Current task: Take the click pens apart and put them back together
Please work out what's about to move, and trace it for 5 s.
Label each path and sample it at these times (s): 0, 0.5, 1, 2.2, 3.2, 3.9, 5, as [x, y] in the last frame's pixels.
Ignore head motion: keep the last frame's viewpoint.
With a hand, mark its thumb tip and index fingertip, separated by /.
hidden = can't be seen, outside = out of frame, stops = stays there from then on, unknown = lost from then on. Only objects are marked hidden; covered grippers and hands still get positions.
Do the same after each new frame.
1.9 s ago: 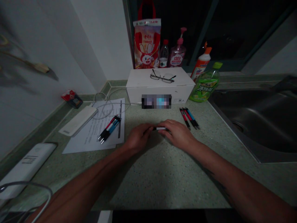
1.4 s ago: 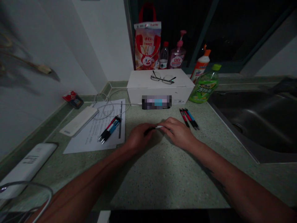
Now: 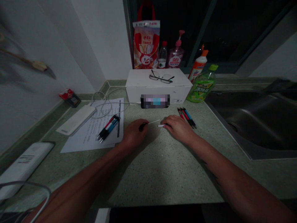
black pen grip section: [142, 126] [149, 130] [147, 129] [150, 129] [160, 130] [162, 130] [162, 132]
thin pen ink refill: [153, 122] [158, 128] [159, 125] [159, 138] stops
left hand: [146, 125]/[149, 125] [151, 130]/[155, 128] [150, 129]/[152, 125] [153, 131]/[154, 129] [153, 130]/[154, 131] [151, 130]/[153, 131] [148, 128]/[149, 127]
right hand: [164, 125]/[162, 125] [159, 129]/[159, 130] [171, 122]/[169, 125] [161, 135]/[161, 131] [160, 132]/[159, 125] [161, 132]/[160, 130] [161, 135]/[158, 133]

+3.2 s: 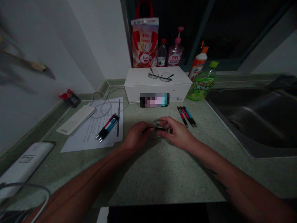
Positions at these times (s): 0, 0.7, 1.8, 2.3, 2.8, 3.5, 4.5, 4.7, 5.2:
black pen grip section: [160, 129] [162, 129] [161, 131] [162, 137] [160, 130] [160, 129] [159, 129] [159, 129] [164, 145]
left hand: [152, 129]/[153, 130] [150, 130]/[152, 130] [147, 127]/[148, 127] [149, 130]/[151, 130] [153, 131]/[154, 131] [152, 129]/[153, 129] [152, 130]/[153, 129] [152, 130]/[153, 129] [158, 145]/[159, 145]
right hand: [159, 131]/[158, 124] [160, 131]/[159, 129] [160, 134]/[157, 132] [159, 138]/[158, 137] [160, 132]/[159, 131] [159, 132]/[158, 126] [160, 131]/[159, 131] [159, 133]/[158, 130] [164, 136]/[164, 135]

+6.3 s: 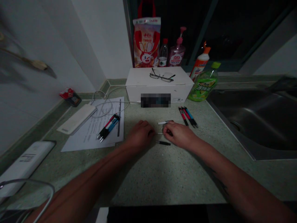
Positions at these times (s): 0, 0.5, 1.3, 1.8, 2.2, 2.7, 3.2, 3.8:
white click pen barrel: [164, 123] [162, 123] [163, 127] [162, 127] [160, 127] [166, 121] [170, 116] [162, 122]
thin pen ink refill: [159, 133] [160, 133] [161, 133] [160, 133] [160, 133] [160, 133] [157, 119] [156, 124]
left hand: [152, 133]/[153, 134] [155, 132]/[156, 132] [154, 128]/[155, 130] [152, 128]/[153, 130] [152, 126]/[153, 127] [154, 135]/[154, 133] [145, 122]/[147, 125] [149, 125]/[150, 125]
right hand: [166, 133]/[165, 135] [163, 128]/[161, 127] [165, 127]/[164, 127] [163, 127]/[163, 128] [160, 128]/[160, 128] [165, 123]/[163, 120] [171, 118]/[168, 117] [168, 125]/[157, 121]

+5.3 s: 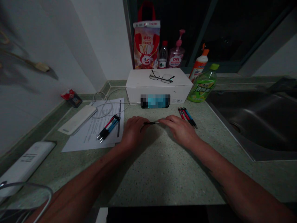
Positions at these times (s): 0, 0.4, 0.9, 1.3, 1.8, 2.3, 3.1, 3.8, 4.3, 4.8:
white click pen barrel: [159, 123] [161, 127] [163, 129] [162, 129] [162, 129] [161, 133] [160, 128] [155, 128] [156, 127] [157, 126]
black pen grip section: [149, 123] [151, 127] [153, 128] [153, 128] [153, 129] [151, 132] [148, 129] [147, 123] [145, 123] [146, 125]
left hand: [147, 125]/[149, 124] [150, 128]/[152, 127] [151, 130]/[152, 128] [151, 130]/[153, 129] [150, 130]/[153, 130] [155, 133]/[156, 133] [153, 130]/[153, 130] [150, 124]/[151, 120] [150, 123]/[146, 122] [149, 127]/[148, 125]
right hand: [169, 125]/[158, 122] [162, 127]/[157, 127] [161, 130]/[158, 129] [161, 130]/[159, 129] [160, 131]/[158, 129] [157, 135]/[157, 131] [160, 130]/[157, 129] [157, 132]/[153, 132] [159, 129]/[155, 129] [162, 127]/[157, 125]

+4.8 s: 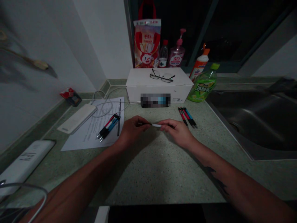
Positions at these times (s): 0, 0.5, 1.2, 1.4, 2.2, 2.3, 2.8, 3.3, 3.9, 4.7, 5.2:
white click pen barrel: [157, 125] [158, 124] [158, 125] [159, 124] [160, 127] [158, 126] [160, 124] [160, 123] [160, 125] [160, 127] [162, 130]
black pen grip section: [146, 124] [146, 124] [146, 125] [146, 125] [148, 128] [147, 128] [150, 126] [150, 123] [150, 125] [150, 127] [157, 135]
left hand: [149, 126]/[148, 124] [148, 123]/[150, 125] [149, 126]/[151, 125] [150, 127]/[151, 125] [152, 130]/[154, 129] [150, 130]/[153, 129] [149, 125]/[151, 127] [148, 124]/[149, 123] [149, 124]/[150, 124] [150, 130]/[153, 128] [158, 140]/[158, 135]
right hand: [162, 126]/[157, 125] [163, 124]/[160, 123] [162, 126]/[161, 123] [161, 125]/[161, 123] [159, 131]/[160, 129] [159, 130]/[159, 132] [160, 128]/[160, 131] [161, 128]/[159, 130] [161, 128]/[158, 130] [163, 126]/[162, 123] [164, 119]/[163, 112]

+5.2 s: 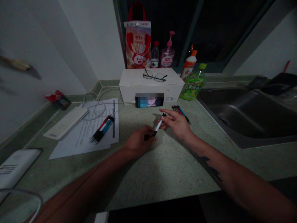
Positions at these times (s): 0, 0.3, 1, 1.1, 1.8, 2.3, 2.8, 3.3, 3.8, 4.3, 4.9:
white click pen barrel: [159, 125] [159, 127] [155, 128] [155, 127] [179, 105] [188, 114] [187, 112] [185, 110] stops
blue click pen: [104, 130] [104, 130] [104, 130] [104, 130] [104, 130] [104, 130] [111, 126] [117, 122] [136, 125] [151, 124] [152, 128]
left hand: [155, 138]/[154, 134] [154, 138]/[154, 134] [155, 140]/[155, 134] [155, 140]/[155, 134] [149, 129]/[149, 125] [135, 120]/[134, 116] [114, 121]/[114, 121] [119, 122]/[121, 122] [135, 128]/[138, 125] [144, 127]/[146, 124] [147, 130]/[150, 128]
right hand: [160, 118]/[158, 111] [160, 118]/[158, 108] [159, 119]/[158, 108] [159, 119]/[158, 107] [177, 107]/[175, 104] [185, 110]/[184, 107] [179, 110]/[177, 108] [169, 116]/[165, 114] [158, 125]/[154, 123] [159, 122]/[159, 127] [157, 126]/[158, 132]

